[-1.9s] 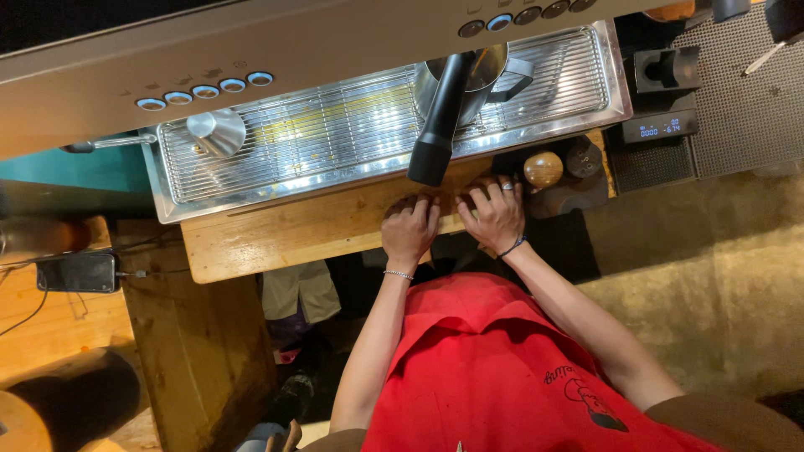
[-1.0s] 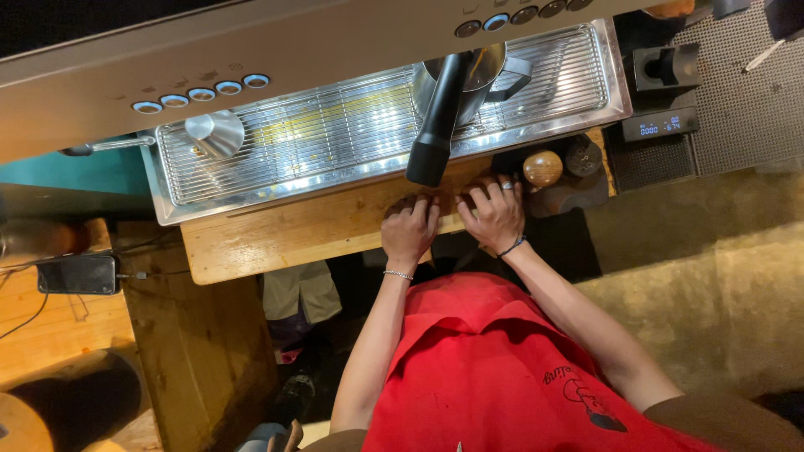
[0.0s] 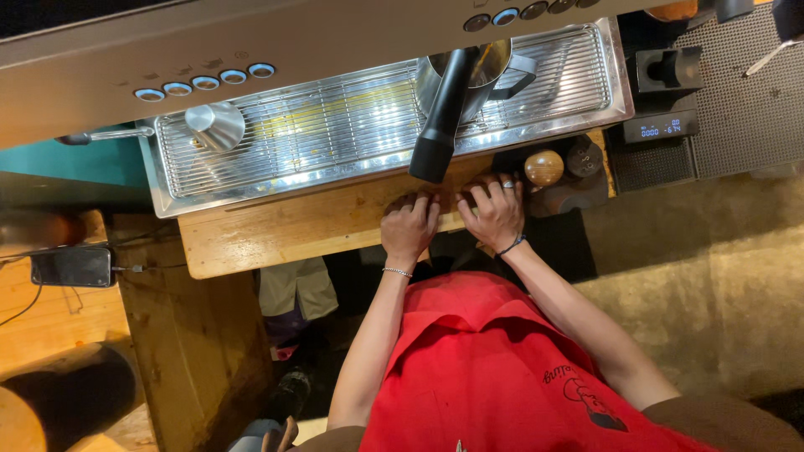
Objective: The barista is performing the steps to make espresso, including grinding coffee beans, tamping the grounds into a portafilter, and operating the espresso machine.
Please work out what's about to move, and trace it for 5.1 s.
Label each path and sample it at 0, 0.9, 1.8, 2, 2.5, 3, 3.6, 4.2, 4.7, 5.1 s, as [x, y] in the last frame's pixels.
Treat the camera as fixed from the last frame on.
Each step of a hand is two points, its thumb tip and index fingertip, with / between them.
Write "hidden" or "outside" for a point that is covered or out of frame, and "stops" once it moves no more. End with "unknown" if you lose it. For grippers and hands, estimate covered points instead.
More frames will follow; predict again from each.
right hand: [460, 196]/[470, 191] [462, 197]/[473, 192] [460, 195]/[472, 190] [460, 196]/[473, 190] [460, 195]/[472, 191] [460, 202]/[464, 198] [530, 60]/[514, 72] [523, 67]/[513, 81] [526, 60]/[517, 76] [532, 59]/[523, 71]

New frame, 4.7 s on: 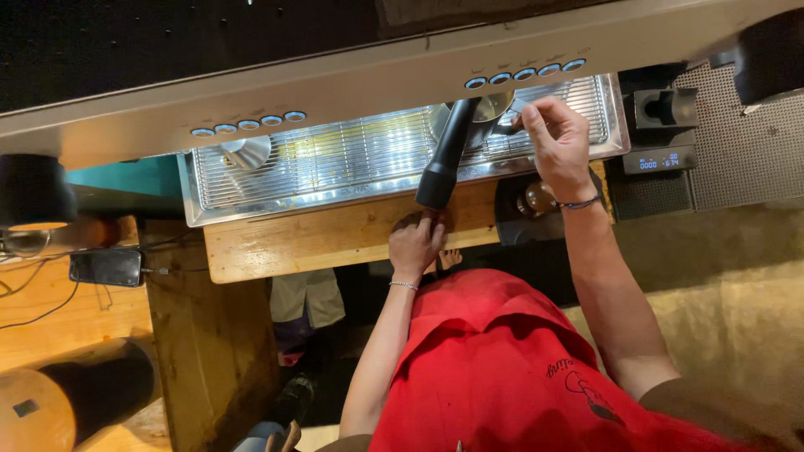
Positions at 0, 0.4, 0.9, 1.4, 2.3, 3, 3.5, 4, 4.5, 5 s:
portafilter with black handle: [452, 141] [452, 141] [452, 141] [452, 141] [443, 140] [317, 298] outside outside outside outside
large steel pitcher with handle: [474, 118] [480, 118] [481, 117] [548, 105] [543, 116] hidden hidden hidden hidden hidden
brown cleaning cloth: [286, 438] [286, 438] [286, 438] [286, 438] [286, 438] [286, 438] [286, 438] outside outside outside
left hand: [444, 220]/[432, 215] [443, 219]/[432, 218] [443, 218]/[432, 218] [438, 218]/[431, 216] [436, 235]/[429, 237] [286, 354]/[269, 353] outside outside outside outside
right hand: [526, 103]/[518, 116] [531, 102]/[523, 112] [535, 101]/[526, 111] [612, 88]/[604, 98] [413, 114]/[435, 146] [330, 333]/[339, 329] outside outside outside [274, 446]/[259, 444]

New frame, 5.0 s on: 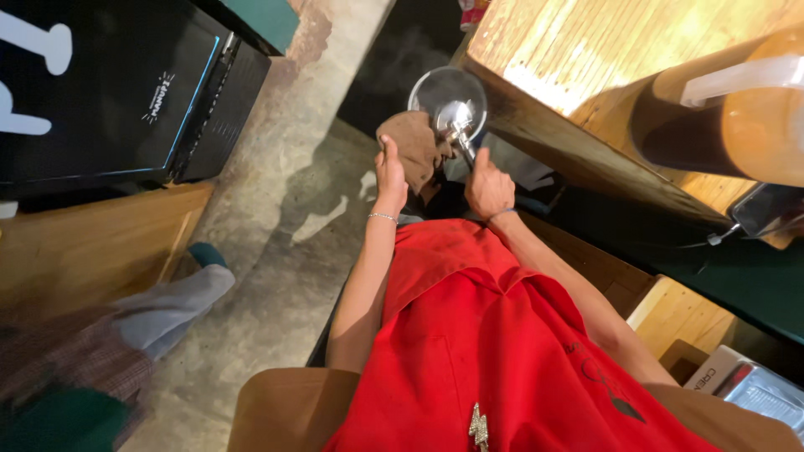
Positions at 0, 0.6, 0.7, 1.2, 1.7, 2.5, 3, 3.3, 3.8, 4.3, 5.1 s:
portafilter with black handle: [464, 142] [490, 158] [486, 165] [470, 164] [496, 172] [487, 169] [524, 174] [537, 172] [537, 161] [566, 230] outside
brown cleaning cloth: [413, 147] [460, 122] [466, 124] [446, 124] [458, 131] [464, 125] [448, 129] [443, 135] [431, 140] stops
left hand: [384, 132]/[386, 149] [478, 144]/[459, 94] [486, 133]/[450, 81] [464, 116]/[430, 87] [421, 112]/[432, 109] [467, 125]/[468, 114] [452, 114]/[437, 73] [450, 134]/[448, 130] [527, 153]/[520, 147] [588, 176]/[623, 93] outside
right hand: [472, 176]/[482, 157] [485, 201]/[483, 187] [473, 197]/[474, 184] [465, 200]/[464, 195] [483, 209]/[484, 196] [478, 213]/[479, 197] [520, 226]/[520, 210] [523, 221]/[526, 205] [513, 203]/[518, 192] [538, 264]/[546, 254] outside

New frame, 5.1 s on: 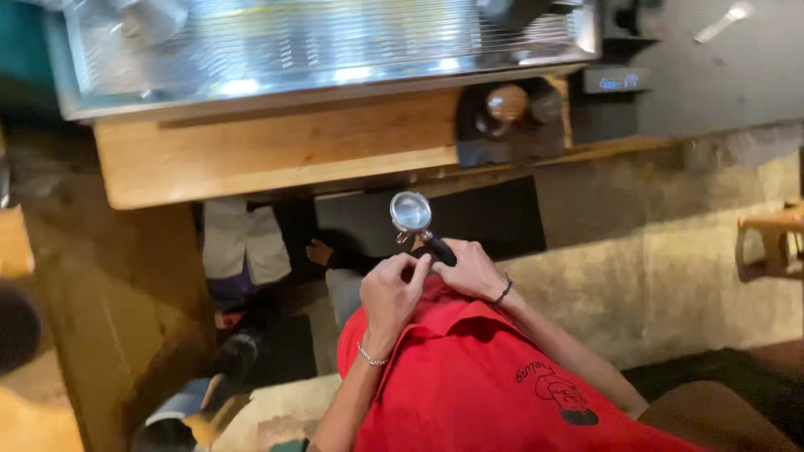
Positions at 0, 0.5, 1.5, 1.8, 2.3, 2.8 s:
portafilter with black handle: [426, 235] [547, 211] [759, 32] outside stops
left hand: [427, 259]/[420, 270] [590, 230]/[586, 229] [599, 154]/[587, 144] [592, 158]/[580, 147] [609, 146]/[599, 139] [609, 143]/[600, 137]
right hand: [433, 264]/[442, 263] [551, 237]/[557, 238] [735, 61]/[744, 61] [791, 6]/outside outside outside

